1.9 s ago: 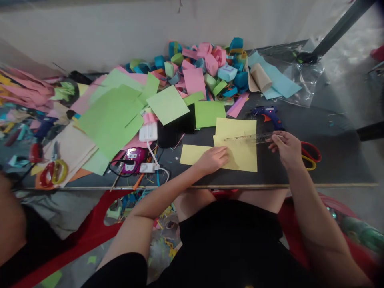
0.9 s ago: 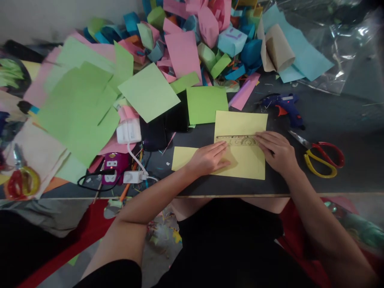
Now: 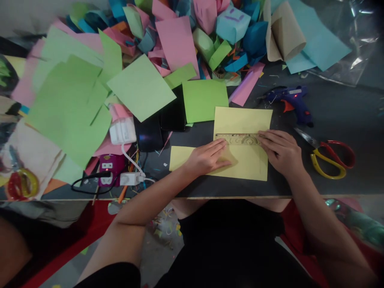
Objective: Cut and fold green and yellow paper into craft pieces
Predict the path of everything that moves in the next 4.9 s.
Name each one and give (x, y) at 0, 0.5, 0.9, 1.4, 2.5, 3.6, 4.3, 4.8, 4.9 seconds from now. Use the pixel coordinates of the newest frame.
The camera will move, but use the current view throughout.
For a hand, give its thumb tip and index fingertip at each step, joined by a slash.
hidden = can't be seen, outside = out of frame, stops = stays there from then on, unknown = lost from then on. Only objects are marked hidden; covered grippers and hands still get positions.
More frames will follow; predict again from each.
clear plastic ruler: (240, 139) (242, 140) (242, 139) (242, 137) (242, 136) (242, 136) (207, 105) (135, 94) (135, 94)
small yellow paper rectangle: (242, 129) (242, 129) (242, 129) (242, 129) (242, 129) (242, 129) (237, 159) (239, 136) (234, 124)
left hand: (230, 164)/(229, 147) (230, 163)/(229, 147) (229, 163)/(230, 146) (231, 163)/(231, 145) (231, 163)/(230, 142) (229, 163)/(229, 147) (183, 120)/(185, 123) (154, 114)/(165, 98) (204, 136)/(209, 122)
right hand: (261, 143)/(252, 137) (266, 143)/(267, 129) (266, 144)/(265, 131) (266, 144)/(275, 120) (266, 145)/(273, 120) (267, 145)/(266, 128) (244, 188)/(241, 169) (276, 147)/(266, 141) (270, 133)/(260, 129)

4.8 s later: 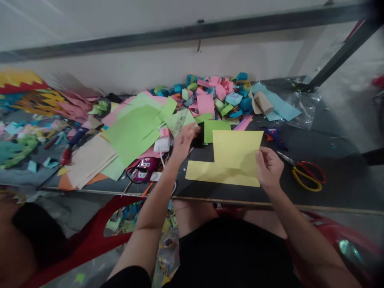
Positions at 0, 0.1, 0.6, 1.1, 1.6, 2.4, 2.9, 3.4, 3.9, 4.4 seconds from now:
small yellow paper rectangle: (237, 148) (234, 141) (218, 136) (198, 132) (216, 152) (182, 162) (234, 152) (234, 154) hidden hidden
large green paper sheet: (134, 130) (134, 130) (134, 130) (134, 130) (134, 130) (134, 130) (134, 130) (136, 125) (209, 133) (242, 137)
green paper offcut strip: hidden hidden hidden hidden hidden hidden hidden hidden (231, 146) (277, 127)
left hand: (194, 130)/(197, 125) (217, 142)/(220, 139) (214, 138)/(209, 146) (191, 140)/(190, 144) (203, 155)/(200, 160) (167, 165)/(169, 165) (172, 140)/(168, 135) (153, 135)/(155, 136) (233, 167)/(234, 170) (206, 145)/(200, 137)
right hand: (257, 151)/(253, 151) (252, 142)/(249, 144) (251, 146)/(251, 157) (284, 161)/(284, 162) (274, 174)/(272, 168) (199, 154)/(201, 149) (243, 152)/(248, 144) (241, 163)/(241, 157) (231, 149)/(232, 146) (258, 147)/(258, 144)

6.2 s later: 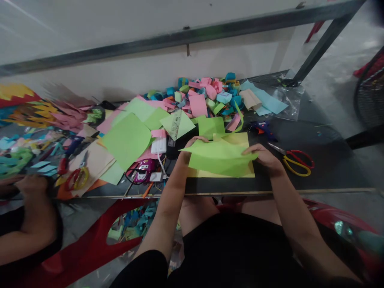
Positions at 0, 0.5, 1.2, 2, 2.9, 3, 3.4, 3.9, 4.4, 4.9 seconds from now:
large green paper sheet: (219, 157) (226, 173) (233, 144) (232, 148) (231, 147) (231, 147) (225, 148) (218, 162) (215, 152) (228, 151)
left hand: (203, 144)/(203, 143) (206, 142)/(204, 146) (222, 133)/(216, 136) (222, 133)/(213, 140) (220, 131)/(213, 137) (219, 131)/(213, 136) (214, 130)/(208, 134) (244, 129)/(233, 132) (219, 111)/(209, 119) (206, 123)/(205, 129)
right hand: (244, 155)/(244, 156) (245, 153)/(241, 151) (235, 153)/(237, 147) (244, 142)/(243, 140) (242, 140)/(242, 138) (242, 137)/(242, 136) (245, 125)/(246, 127) (227, 134)/(230, 138) (242, 158)/(243, 163) (247, 146)/(247, 147)

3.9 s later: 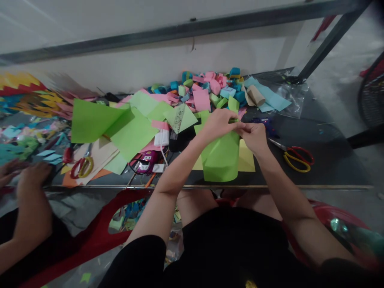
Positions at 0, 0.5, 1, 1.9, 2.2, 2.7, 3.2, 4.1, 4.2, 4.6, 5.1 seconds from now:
clear plastic ruler: (179, 118) (179, 118) (179, 118) (179, 118) (179, 118) (179, 118) (179, 121) (184, 128) stops
large green paper sheet: (221, 152) (219, 141) (231, 142) (254, 142) (257, 138) (257, 141) (259, 140) (245, 152) (243, 153) (240, 155) (237, 158)
pale green paper square: (181, 118) (181, 118) (181, 118) (181, 118) (181, 118) (181, 118) (180, 116) (213, 121) (214, 121) (213, 122) (186, 95)
bright green paper square: (205, 118) (205, 118) (205, 118) (205, 118) (205, 118) (205, 118) (205, 118) (223, 122) (223, 121) (221, 121) (184, 81)
left hand: (247, 122)/(236, 125) (223, 103)/(213, 112) (209, 116)/(208, 123) (174, 125)/(176, 124) (172, 129)/(172, 128) (171, 126)/(171, 124) (196, 128)/(190, 117) (218, 129)/(215, 127) (212, 124)/(208, 122) (210, 130)/(200, 122) (187, 109)/(184, 106)
right hand: (230, 127)/(233, 132) (243, 151)/(244, 156) (249, 140)/(249, 142) (272, 147)/(274, 150) (274, 147)/(278, 149) (273, 148)/(277, 151) (275, 148)/(276, 151) (263, 153)/(263, 154) (260, 155)/(261, 155) (258, 155)/(258, 154) (256, 159)/(256, 160)

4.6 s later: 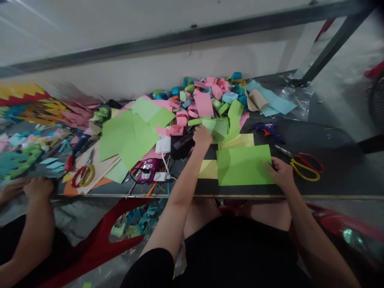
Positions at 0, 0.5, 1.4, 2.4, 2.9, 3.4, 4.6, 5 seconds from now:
large green paper sheet: (245, 165) (241, 168) (239, 174) (239, 174) (239, 174) (239, 174) (239, 174) (250, 163)
pale green paper square: (215, 129) (188, 103) (240, 148) (245, 148) (244, 147) hidden hidden hidden
bright green paper square: (224, 128) (185, 89) (245, 133) (249, 132) (251, 132) (263, 136) hidden hidden
lime green paper piece: (162, 118) (162, 118) (162, 118) (153, 119) (147, 118) (252, 153) (240, 144) hidden
left hand: (213, 136)/(201, 127) (188, 115)/(185, 113) (232, 150)/(224, 155) (173, 119)/(172, 115) (163, 110)/(164, 113) (236, 135)/(234, 142) (233, 144)/(232, 141) (241, 178)/(245, 161)
right hand: (263, 162)/(263, 160) (261, 167)/(261, 167) (247, 155)/(248, 156) (252, 152)/(255, 158) (252, 152)/(257, 160) (254, 153)/(254, 155) (243, 148)/(243, 145) unknown

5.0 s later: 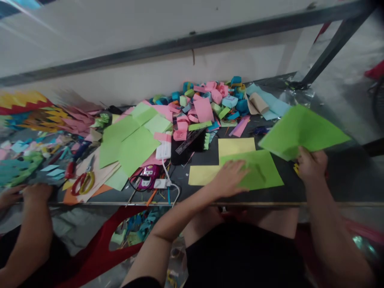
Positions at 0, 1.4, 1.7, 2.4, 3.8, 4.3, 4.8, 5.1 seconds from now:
L-shaped yellow paper sheet: (205, 175) (205, 175) (205, 175) (205, 175) (222, 154) (222, 162) (206, 171) (205, 182)
large green paper sheet: (252, 170) (233, 156) (240, 161) (236, 156) (232, 138) (238, 150) (237, 168) (238, 170)
lime green paper piece: hidden (278, 139) (269, 137) (263, 138) (286, 141) (242, 174) (235, 184) hidden
left hand: (242, 184)/(246, 166) (229, 172)/(222, 150) (233, 177)/(228, 151) (230, 176)/(224, 148) (216, 157)/(219, 152) (220, 164)/(228, 159) (225, 177)/(229, 172) (239, 190)/(235, 177)

